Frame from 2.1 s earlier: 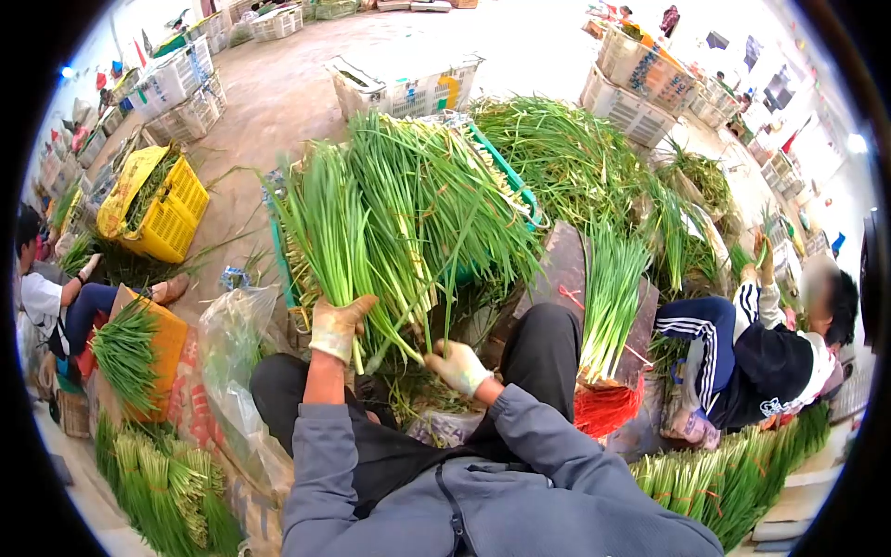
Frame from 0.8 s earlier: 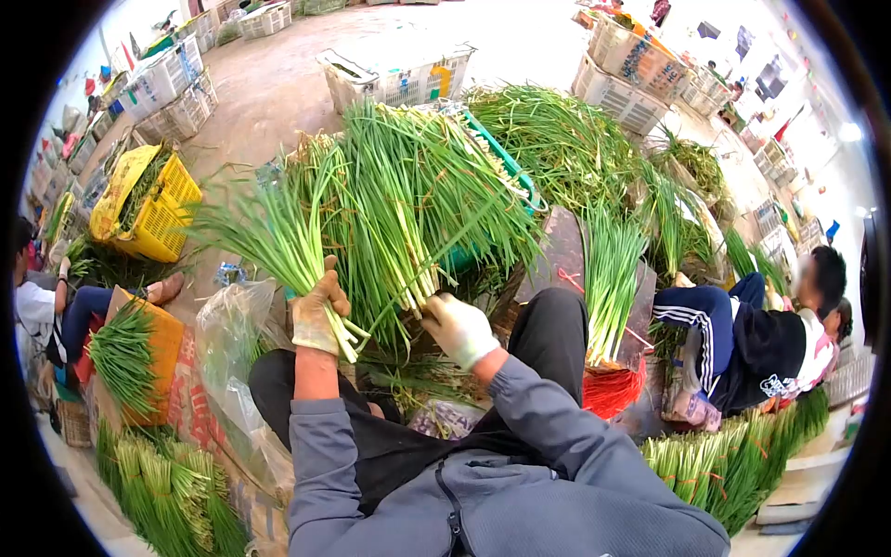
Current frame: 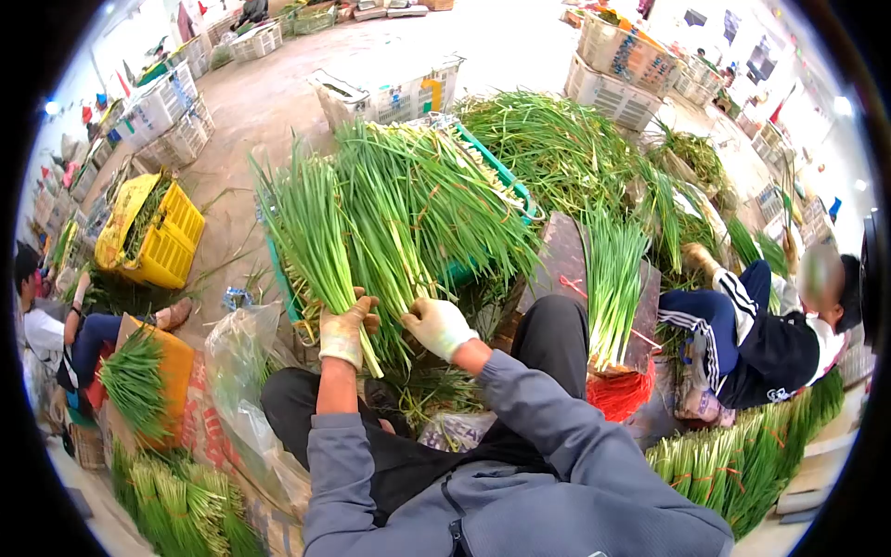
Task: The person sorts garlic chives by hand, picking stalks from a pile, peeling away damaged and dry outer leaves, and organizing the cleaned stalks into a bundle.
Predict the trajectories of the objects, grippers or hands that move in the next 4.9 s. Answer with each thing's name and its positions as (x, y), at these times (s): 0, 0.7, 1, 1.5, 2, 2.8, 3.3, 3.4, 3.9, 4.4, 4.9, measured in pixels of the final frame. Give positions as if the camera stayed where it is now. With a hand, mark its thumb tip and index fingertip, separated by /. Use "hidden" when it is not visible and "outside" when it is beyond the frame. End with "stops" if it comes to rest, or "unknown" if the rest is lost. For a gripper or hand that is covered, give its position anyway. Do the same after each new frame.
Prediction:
bunch of garlic chives: (317, 248) (290, 272) (325, 262) (350, 256) (328, 268) (255, 277) (314, 281) (327, 280) (338, 279) (332, 276) (269, 267)
left hand: (365, 296)/(360, 290) (353, 299)/(349, 286) (372, 296)/(368, 292) (405, 290)/(389, 291) (375, 309)/(372, 301) (291, 308)/(288, 283) (368, 311)/(363, 306) (383, 311)/(380, 308) (392, 316)/(388, 317) (383, 311)/(377, 309) (316, 326)/(314, 279)
right hand: (405, 315)/(417, 316) (420, 318)/(425, 322) (416, 311)/(428, 304) (422, 321)/(429, 306) (399, 326)/(402, 316) (423, 307)/(431, 309) (415, 328)/(423, 330) (409, 351)/(415, 348) (400, 326)/(407, 325) (432, 337)/(430, 342) (411, 323)/(420, 317)

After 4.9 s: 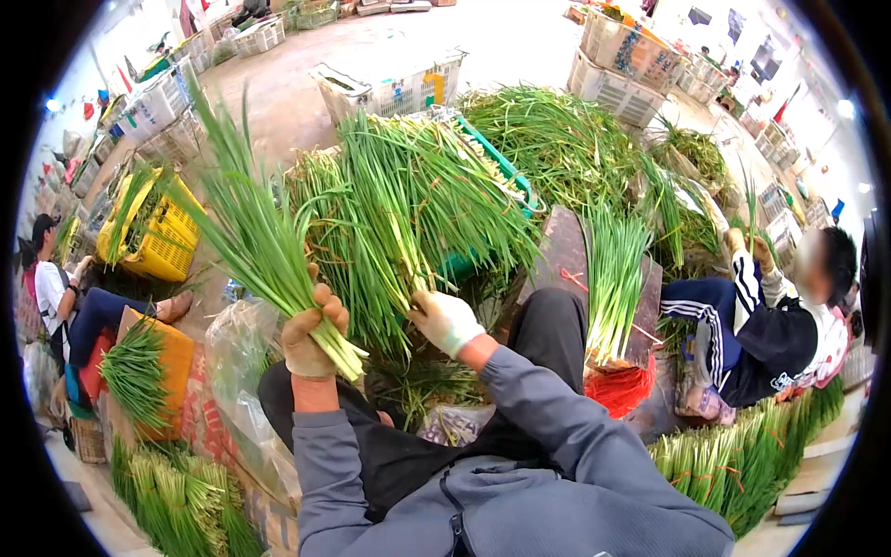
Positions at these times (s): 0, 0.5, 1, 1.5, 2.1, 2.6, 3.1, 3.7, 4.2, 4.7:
bunch of garlic chives: (267, 253) (319, 255) (333, 263) (334, 262) (345, 264) (337, 261) (381, 258) (667, 244) (617, 281) (617, 281)
left hand: (314, 313)/(313, 266) (362, 301)/(361, 291) (381, 300)/(377, 296) (379, 302)/(364, 296) (390, 306)/(393, 297) (380, 303)/(383, 296) (401, 348)/(414, 332) (465, 377)/(459, 345) (477, 345)/(470, 316) (481, 341)/(475, 318)
right hand: (410, 313)/(419, 307) (411, 294)/(415, 288) (415, 298)/(415, 299) (459, 377)/(465, 366) (426, 339)/(431, 330) (477, 308)/(469, 311) (408, 358)/(439, 308) (663, 263)/(670, 258) (653, 293)/(655, 291) (650, 296)/(651, 297)

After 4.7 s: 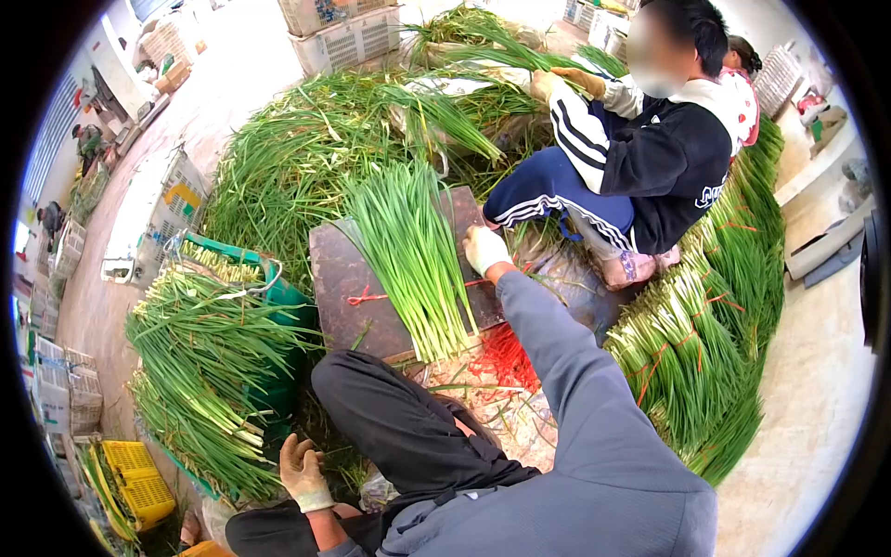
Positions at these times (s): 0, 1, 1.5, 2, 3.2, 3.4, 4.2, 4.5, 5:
bunch of garlic chives: hidden hidden hidden hidden (192, 428) (194, 438) (153, 501) (168, 463) (179, 435)
left hand: (308, 452)/(291, 436) (306, 453)/(293, 438) (319, 453)/(304, 438) (242, 479)/(231, 465) (232, 448)/(237, 444) (225, 463)/(230, 455) (183, 507)/(160, 492) (200, 480)/(200, 467) (206, 465)/(211, 460)
right hand: (463, 240)/(468, 237) (485, 207)/(485, 207) (267, 319)/(261, 313) (251, 358)/(248, 352) (237, 473)/(243, 466) (238, 472)/(241, 469) (224, 437)/(228, 419) (219, 442)/(224, 433) (278, 517)/(277, 509)

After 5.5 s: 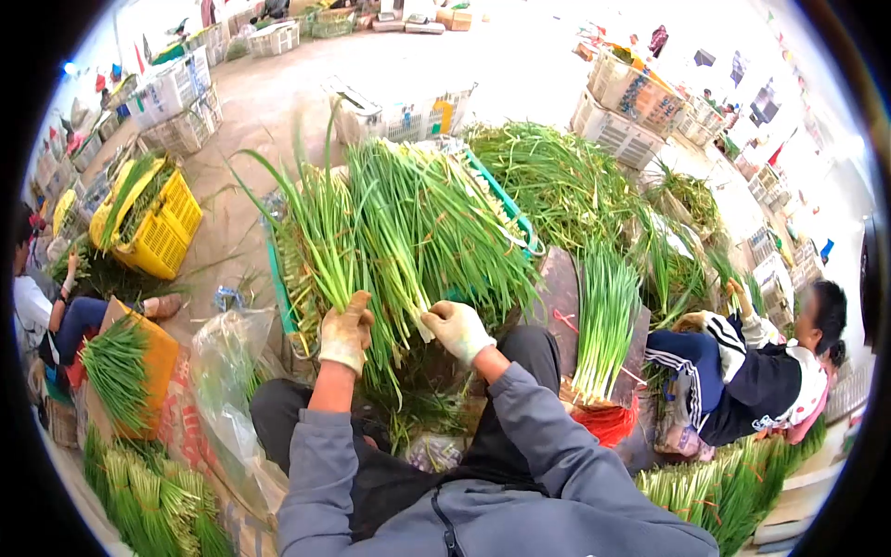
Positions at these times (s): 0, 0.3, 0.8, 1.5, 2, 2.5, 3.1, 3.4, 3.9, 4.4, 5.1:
bunch of garlic chives: (329, 258) (383, 274) (387, 281) (296, 254) (369, 279) (338, 268) (384, 283) (358, 269) (254, 262) (287, 255) (387, 278)
left hand: (356, 292)/(360, 300) (408, 313)/(402, 318) (401, 325)/(399, 331) (326, 297)/(334, 272) (402, 322)/(395, 319) (377, 312)/(362, 306) (415, 325)/(406, 326) (383, 305)/(380, 307) (280, 311)/(290, 271) (323, 290)/(323, 286) (421, 322)/(409, 315)
right hand: (424, 315)/(430, 314) (406, 356)/(419, 353) (416, 337)/(422, 349) (430, 369)/(439, 366) (421, 371)/(423, 378) (479, 314)/(471, 314) (426, 338)/(428, 338) (486, 328)/(479, 330) (456, 431)/(457, 428) (391, 321)/(397, 310) (431, 313)/(428, 315)

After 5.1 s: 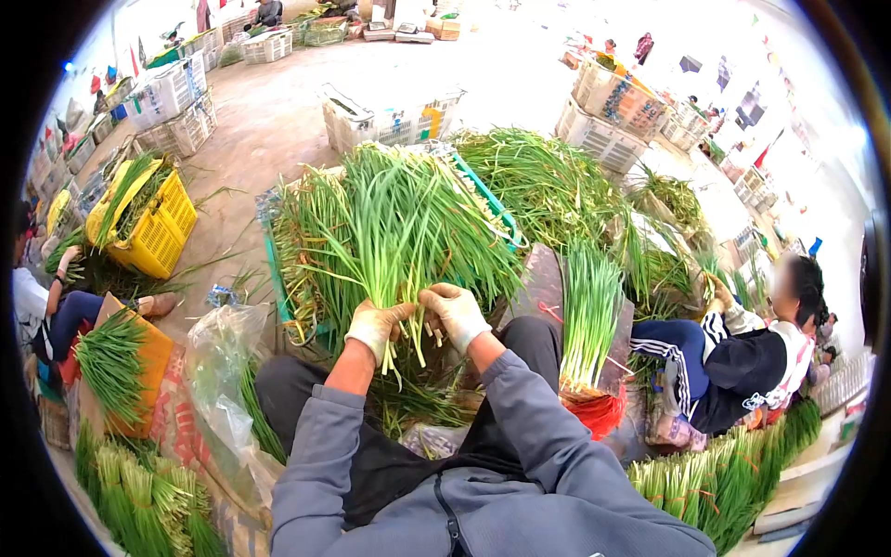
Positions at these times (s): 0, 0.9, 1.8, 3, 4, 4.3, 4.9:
bunch of garlic chives: (381, 262) (328, 274) (311, 262) (377, 268) (376, 257) (378, 257) (365, 263)
left hand: (413, 302)/(402, 297) (362, 315)/(370, 312) (338, 306)/(341, 300) (403, 315)/(403, 304) (413, 295)/(405, 295) (416, 292)/(402, 297) (391, 298)/(401, 300)
right hand: (422, 294)/(420, 296) (403, 319)/(395, 312) (508, 349)/(492, 361) (424, 245)/(416, 252) (421, 301)/(418, 303) (453, 287)/(450, 290) (414, 309)/(411, 311)

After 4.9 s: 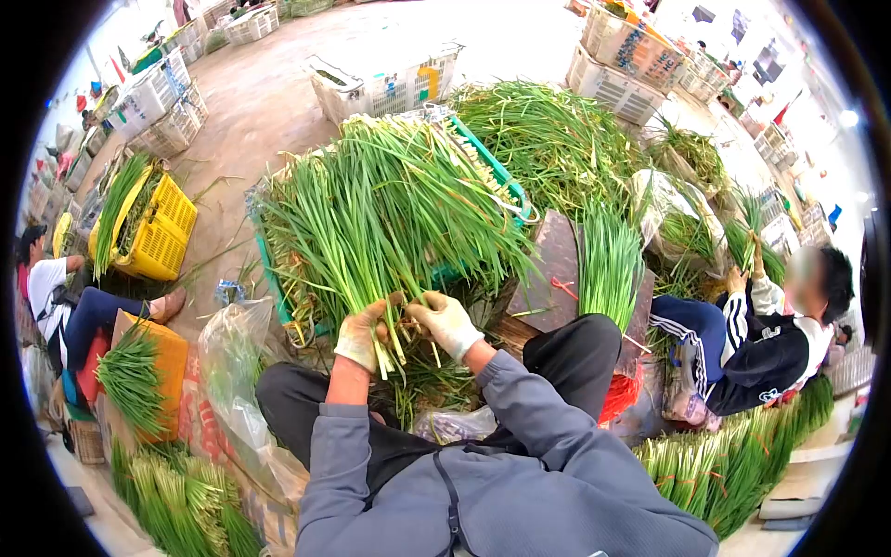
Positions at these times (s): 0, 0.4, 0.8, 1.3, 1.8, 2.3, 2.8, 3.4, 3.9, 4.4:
bunch of garlic chives: (351, 265) (347, 261) (337, 256) (330, 259) (325, 264) (310, 271) (326, 271) (313, 268) (329, 272) (330, 268)
left hand: (382, 301)/(394, 300) (375, 298)/(387, 300) (364, 293)/(381, 288) (362, 290)/(376, 286) (364, 290)/(373, 301) (351, 292)/(358, 297) (367, 295)/(367, 304) (351, 292)/(353, 302) (371, 306)/(364, 298) (370, 302)/(365, 296)
right hand: (408, 311)/(405, 311) (421, 301)/(418, 316) (414, 300)/(414, 308) (410, 301)/(404, 303) (390, 332)/(392, 328) (398, 336)/(403, 343) (378, 328)/(399, 325) (461, 415)/(455, 405) (376, 343)/(386, 348) (379, 338)/(384, 338)

